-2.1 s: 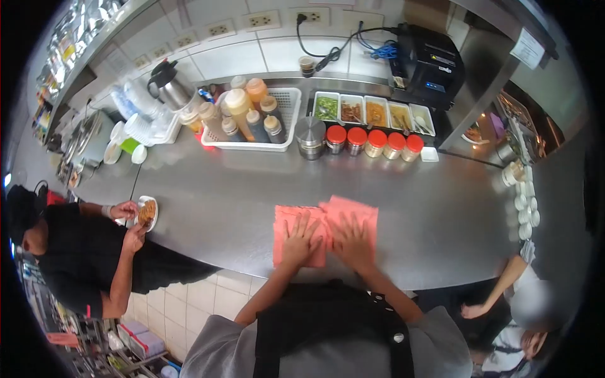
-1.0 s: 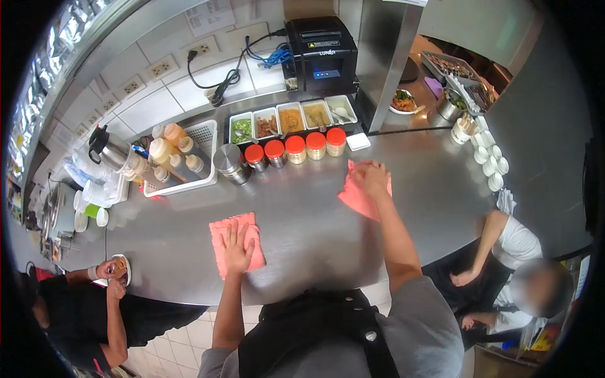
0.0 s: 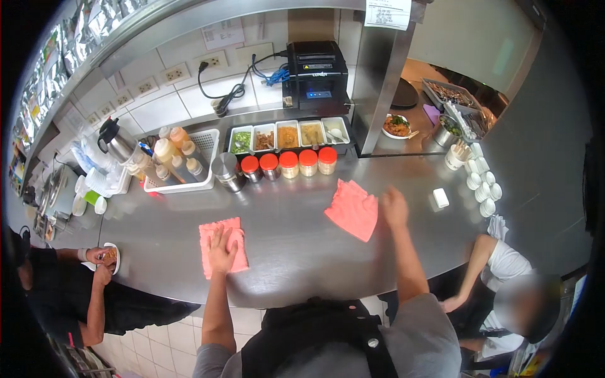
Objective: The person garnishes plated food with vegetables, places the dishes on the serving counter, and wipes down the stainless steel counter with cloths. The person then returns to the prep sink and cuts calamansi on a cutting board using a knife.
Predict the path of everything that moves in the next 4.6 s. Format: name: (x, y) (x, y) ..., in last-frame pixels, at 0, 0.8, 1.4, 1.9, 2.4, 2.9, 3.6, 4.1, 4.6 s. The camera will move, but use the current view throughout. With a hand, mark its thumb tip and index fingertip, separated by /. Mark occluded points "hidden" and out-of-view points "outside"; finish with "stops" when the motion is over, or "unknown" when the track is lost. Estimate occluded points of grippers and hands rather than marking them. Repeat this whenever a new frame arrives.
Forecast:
pink cloth: (224, 245) (226, 244) (222, 236) (220, 237) (227, 229) (222, 237) (206, 247) stops
pink cloth: (353, 210) (355, 204) (374, 175) (378, 146) (380, 109) (361, 185) (339, 200) (331, 210) (298, 225)
white plate of sliced fried meat: (111, 258) (111, 258) (111, 258) (111, 258) (111, 258) (111, 258) (153, 243) (174, 245) (209, 247)
right hand: (387, 194)/(391, 184) (341, 201)/(346, 186) (358, 166)/(365, 157) (377, 145)/(383, 140) (373, 109)/(380, 108) (347, 178)/(358, 167) (324, 197)/(332, 181) (324, 204)/(326, 195) (300, 202)/(289, 200)

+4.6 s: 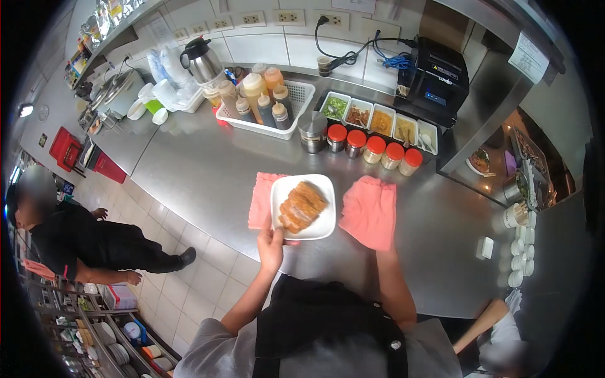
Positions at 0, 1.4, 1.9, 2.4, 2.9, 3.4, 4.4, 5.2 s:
pink cloth: (264, 198) (264, 198) (264, 198) (264, 198) (264, 198) (264, 198) (264, 198) (293, 201)
pink cloth: (369, 213) (368, 236) stops
white plate of sliced fried meat: (302, 207) (338, 218) (346, 219) (333, 211) (337, 214) (338, 209) (338, 209) (434, 217)
left hand: (279, 224)/(272, 206) (271, 209)/(271, 203) (262, 184)/(261, 180) (305, 203)/(308, 200) (307, 205)/(298, 193) (299, 218)/(291, 208) (305, 230)/(302, 228) (293, 217)/(291, 203)
right hand: (379, 192)/(369, 185) (356, 231)/(351, 223) (358, 234)/(352, 228) (349, 230)/(343, 223) (349, 232)/(343, 225) (346, 229)/(340, 222) (345, 230)/(341, 219) (412, 238)/(412, 229)

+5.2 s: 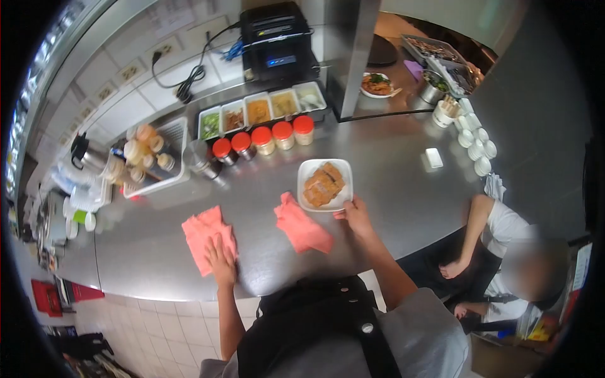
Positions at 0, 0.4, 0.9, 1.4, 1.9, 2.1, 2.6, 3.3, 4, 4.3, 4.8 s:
pink cloth: (209, 238) (211, 237) (212, 235) (213, 233) (214, 234) (212, 233) (207, 233) (204, 232) (210, 226) stops
white plate of sliced fried meat: (325, 184) (381, 130) (375, 109) (379, 91) (382, 88) stops
paper order ticket: outside outside outside outside outside outside outside outside (494, 174) (509, 182) (508, 189)
right hand: (344, 199)/(340, 190) (392, 144)/(397, 138) (386, 119)/(387, 113) (387, 103)/(391, 102) (413, 130)/(416, 122) (426, 150)/(436, 142) (392, 148)/(406, 134) outside (495, 166)/(501, 167) (509, 175)/(518, 184) (507, 186)/(510, 197)

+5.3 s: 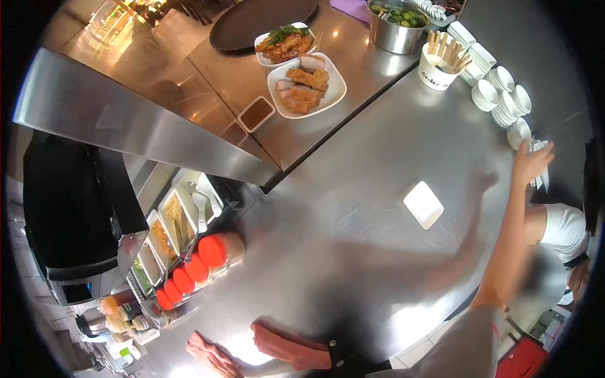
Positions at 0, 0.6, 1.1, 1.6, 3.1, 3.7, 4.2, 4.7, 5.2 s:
pink cloth: (288, 348) (288, 348) (288, 348) (288, 348) (288, 348) (288, 348) (288, 348) (228, 354) (222, 360)
metal call bell: hidden hidden hidden hidden (468, 161) (282, 287) (271, 302) (279, 308) (279, 308)
left hand: (222, 357)/(207, 348) (224, 359)/(207, 350) (224, 358)/(205, 349) (226, 362)/(206, 353) (224, 360)/(211, 353) (224, 360)/(210, 353) (224, 362)/(209, 355) outside outside
right hand: (528, 141)/(547, 150) (531, 131)/(533, 121) (525, 122)/(530, 116) (533, 120)/(533, 126) (480, 153)/(479, 152) (276, 301)/(270, 298) (264, 334)/(251, 320) (225, 369)/(210, 360) (204, 375)/(191, 368)

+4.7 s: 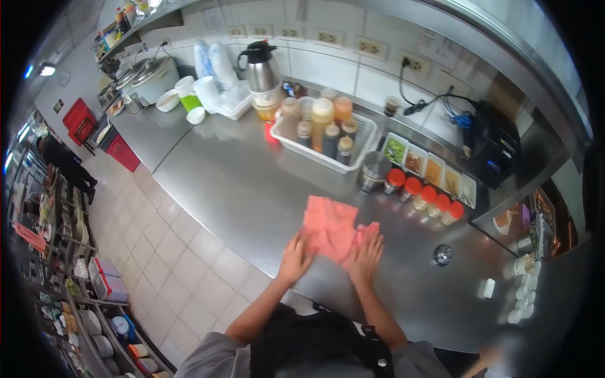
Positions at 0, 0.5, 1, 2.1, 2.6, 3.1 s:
pink cloth: (330, 229) (312, 218) (212, 169) (209, 150) hidden hidden
left hand: (313, 252)/(310, 233) (167, 279)/(169, 275) (173, 268)/(175, 266) (116, 243)/(118, 247) (99, 204)/(101, 208) (86, 208)/(88, 212)
right hand: (354, 245)/(369, 229) (286, 221)/(298, 205) (193, 178)/(197, 163) (163, 188)/(166, 189) (135, 177)/(138, 179) (102, 163)/(104, 164)

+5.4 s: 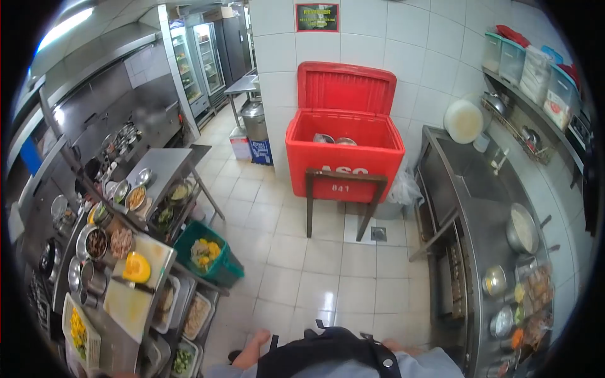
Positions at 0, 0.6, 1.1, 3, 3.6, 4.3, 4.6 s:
left hand: (272, 332)/(271, 332) (236, 263)/(236, 266) (220, 204)/(220, 207) unknown
right hand: (379, 347)/(380, 348) (306, 217)/(309, 219) (285, 198)/(286, 200) unknown

